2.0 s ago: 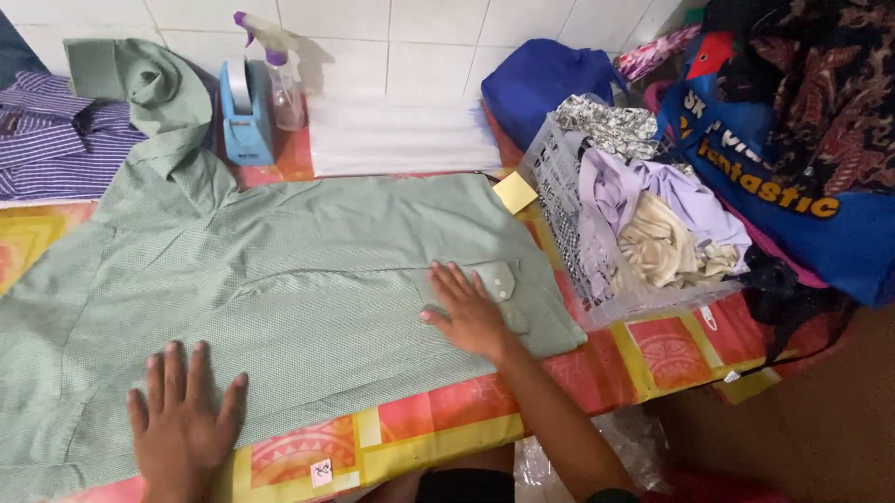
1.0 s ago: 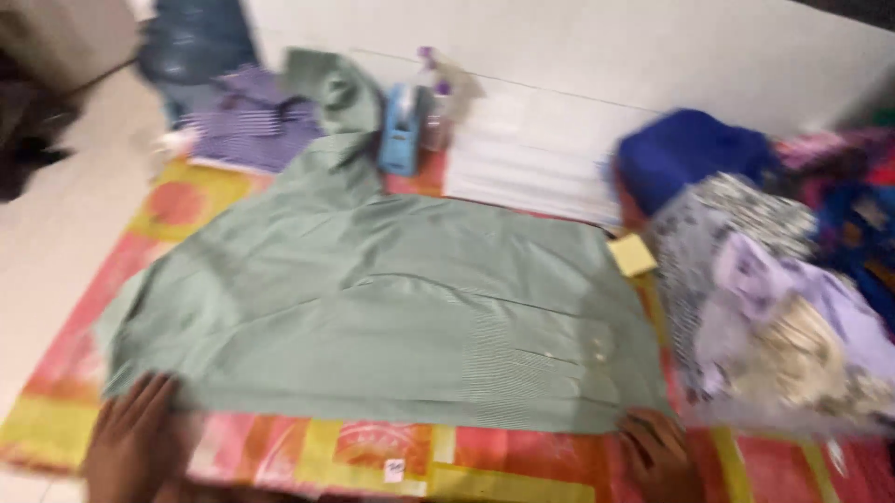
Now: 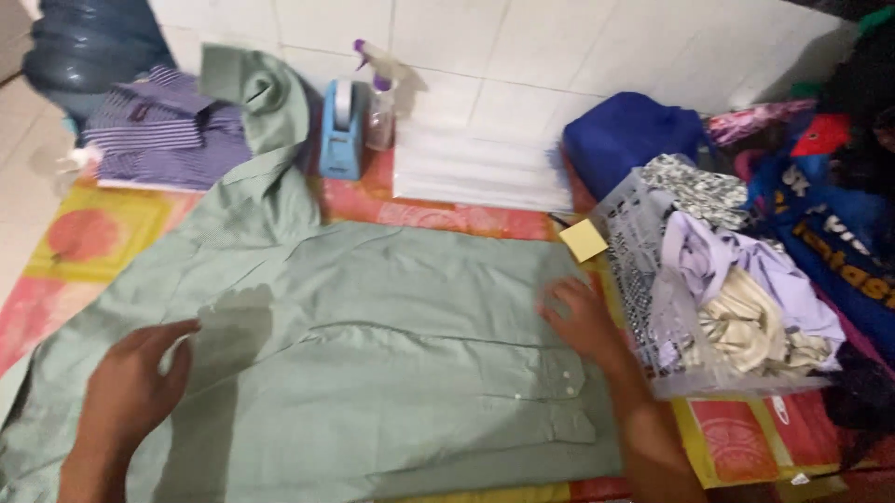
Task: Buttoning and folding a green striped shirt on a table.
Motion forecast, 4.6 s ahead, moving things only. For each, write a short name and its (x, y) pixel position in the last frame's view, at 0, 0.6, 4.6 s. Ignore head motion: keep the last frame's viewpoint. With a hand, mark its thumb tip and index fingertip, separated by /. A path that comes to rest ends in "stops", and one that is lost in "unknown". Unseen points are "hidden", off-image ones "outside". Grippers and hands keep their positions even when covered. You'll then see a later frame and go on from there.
green striped shirt: (322, 349) (349, 315) (344, 401)
left hand: (185, 352)/(198, 328) (236, 218)/(213, 196) (141, 336)/(86, 304)
right hand: (542, 309)/(546, 301) (528, 251)/(529, 246) (571, 423)/(564, 402)

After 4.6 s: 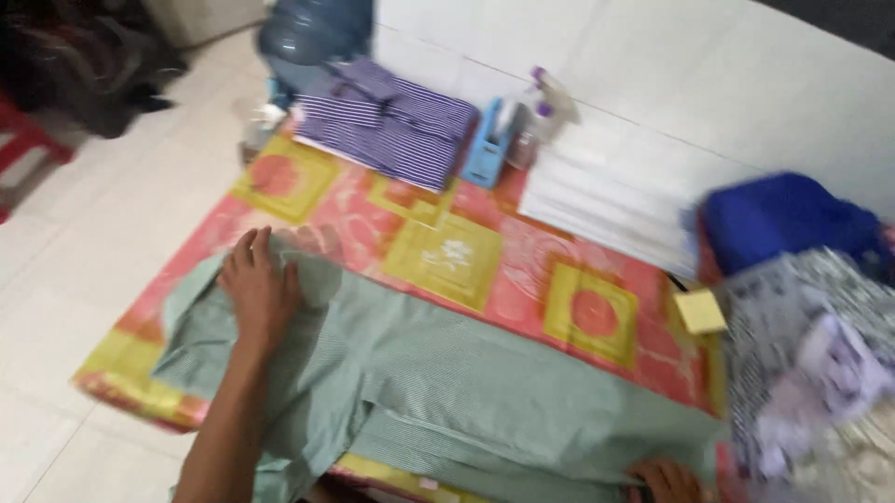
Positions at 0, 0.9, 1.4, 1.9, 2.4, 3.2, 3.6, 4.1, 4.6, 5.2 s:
green striped shirt: (427, 384) (415, 358) (487, 398) (437, 382) (439, 386) (440, 376) (509, 403) (500, 390) (462, 395) (423, 375)
left hand: (295, 270)/(268, 231) (478, 380)/(491, 334) (500, 384)/(493, 329) (352, 269)/(308, 238) (331, 265)/(287, 232) (312, 264)/(284, 281) (494, 374)/(505, 329) outside/(699, 484) (439, 420)/(449, 378) outside
right hand: (636, 493)/(635, 470) (472, 372)/(493, 331) (646, 400)/(677, 385) (654, 409)/(689, 392) (581, 377)/(616, 345) (655, 427)/(690, 409) (666, 433)/(694, 411) outside outside (557, 437)/(553, 433)

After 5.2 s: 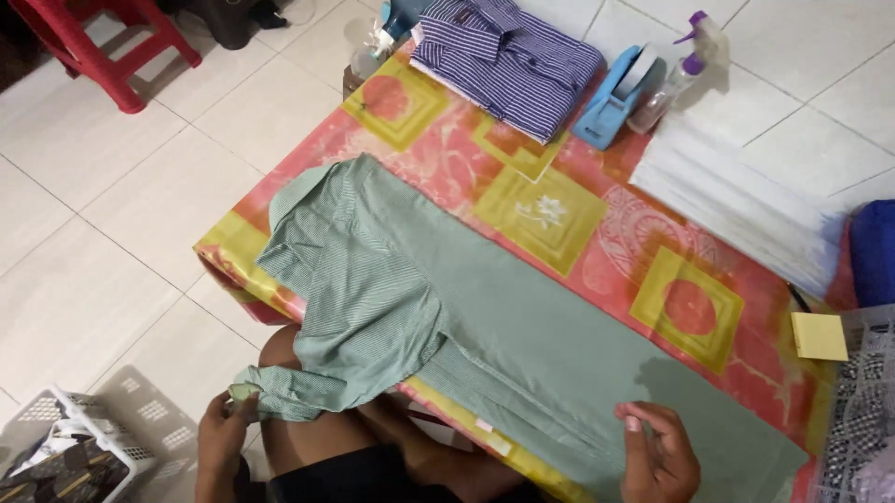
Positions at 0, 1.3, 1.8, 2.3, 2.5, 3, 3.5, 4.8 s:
green striped shirt: (482, 328) (499, 340) (485, 331) (475, 334) (480, 334) (483, 333) (485, 335) (496, 336)
left hand: (252, 394)/(243, 390) (419, 260)/(407, 258) (391, 208)/(383, 205) (344, 207)/(357, 198) (353, 192)/(363, 184) (371, 176)/(372, 172) (383, 192)/(385, 176) (509, 373)/(538, 319)
right hand: (629, 416)/(625, 411) (696, 458)/(729, 456) (661, 446)/(703, 417) (689, 462)/(678, 422) (721, 452)/(723, 427) (746, 474)/(733, 462) (718, 445)/(724, 431) (708, 433)/(721, 426)

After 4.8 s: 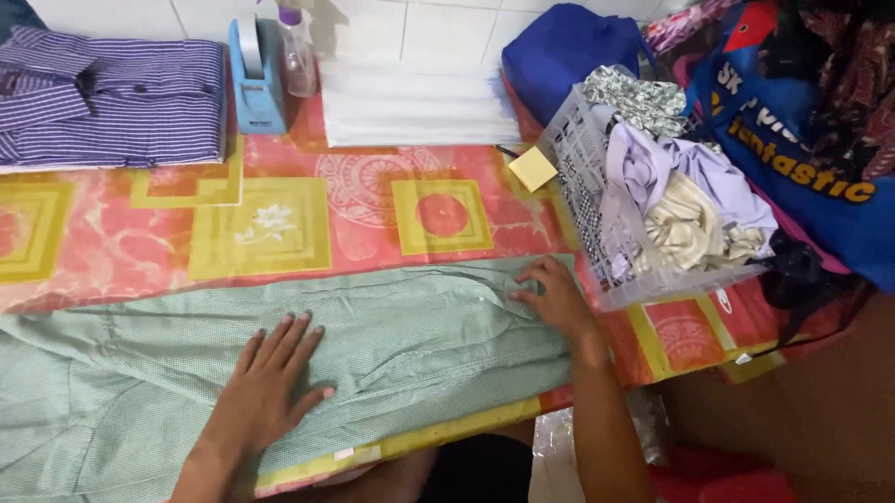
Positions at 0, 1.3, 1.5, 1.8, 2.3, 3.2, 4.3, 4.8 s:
green striped shirt: (301, 370) (314, 367) (320, 372) (322, 374) (307, 370) (300, 380) (318, 376) (306, 375)
left hand: (331, 393)/(318, 329) (244, 338)/(195, 298) (176, 336)/(101, 314) (123, 325)/(60, 306) (161, 324)/(95, 301) (199, 358)/(163, 320) (201, 333)/(152, 312) (164, 334)/(65, 333)
right hand: (510, 296)/(516, 282) (466, 307)/(463, 267) (476, 311)/(473, 263) (466, 331)/(457, 274) (421, 348)/(408, 289) (484, 332)/(487, 280) (447, 326)/(446, 281) (486, 321)/(494, 273)

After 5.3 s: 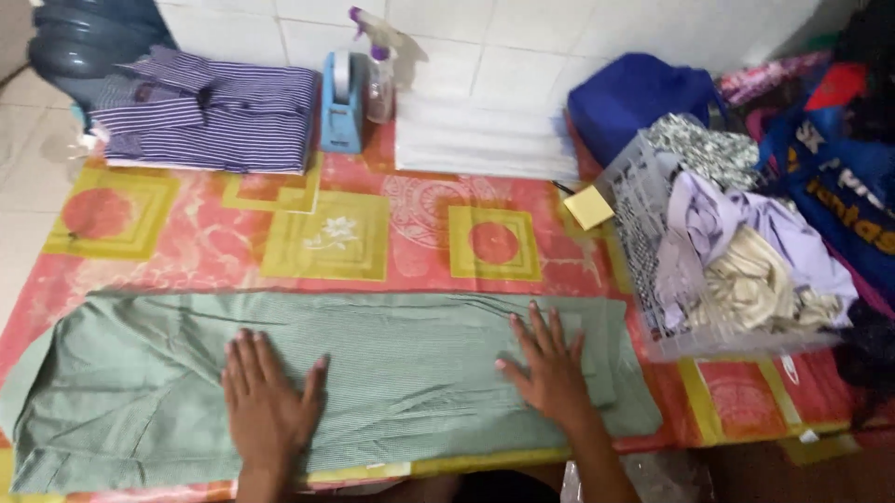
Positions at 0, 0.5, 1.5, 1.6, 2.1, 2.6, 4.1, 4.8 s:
green striped shirt: (343, 384) (352, 362) (425, 353) (428, 355) (418, 353) (316, 380) (262, 383) (275, 383)
left hand: (324, 364)/(258, 336) (414, 385)/(383, 338) (632, 431)/(622, 368) (624, 416)/(622, 370) (636, 379)/(632, 331) (422, 333)/(448, 320) (428, 346)/(420, 304) (446, 337)/(412, 303)
right hand: (500, 365)/(512, 316) (625, 384)/(630, 363) (708, 400)/(702, 388) (708, 404)/(701, 392) (619, 355)/(597, 358) (469, 364)/(469, 317) (454, 356)/(452, 318) (452, 319)/(476, 283)

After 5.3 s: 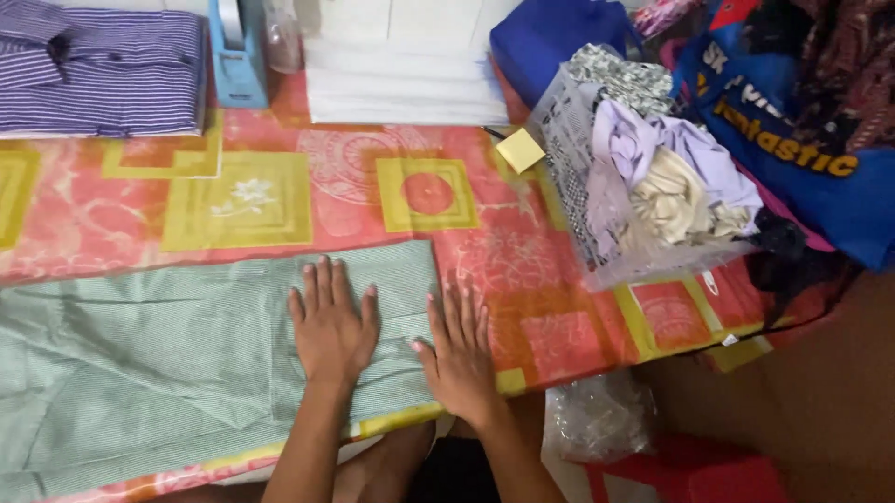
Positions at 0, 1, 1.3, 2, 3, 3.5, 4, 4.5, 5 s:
green striped shirt: (224, 363) (263, 360) (254, 361) (205, 364) (107, 377) (72, 373) (73, 368) (59, 377) (64, 377)
left hand: (370, 288)/(336, 261) (449, 310)/(446, 276) (449, 316)/(440, 276) (428, 338)/(433, 330) outside/(12, 364) outside outside (35, 330)/outside (40, 331)/outside
right hand: (414, 340)/(429, 290) (458, 393)/(454, 393) (460, 390)/(456, 378) (494, 336)/(493, 315) (513, 321)/(511, 307) unknown

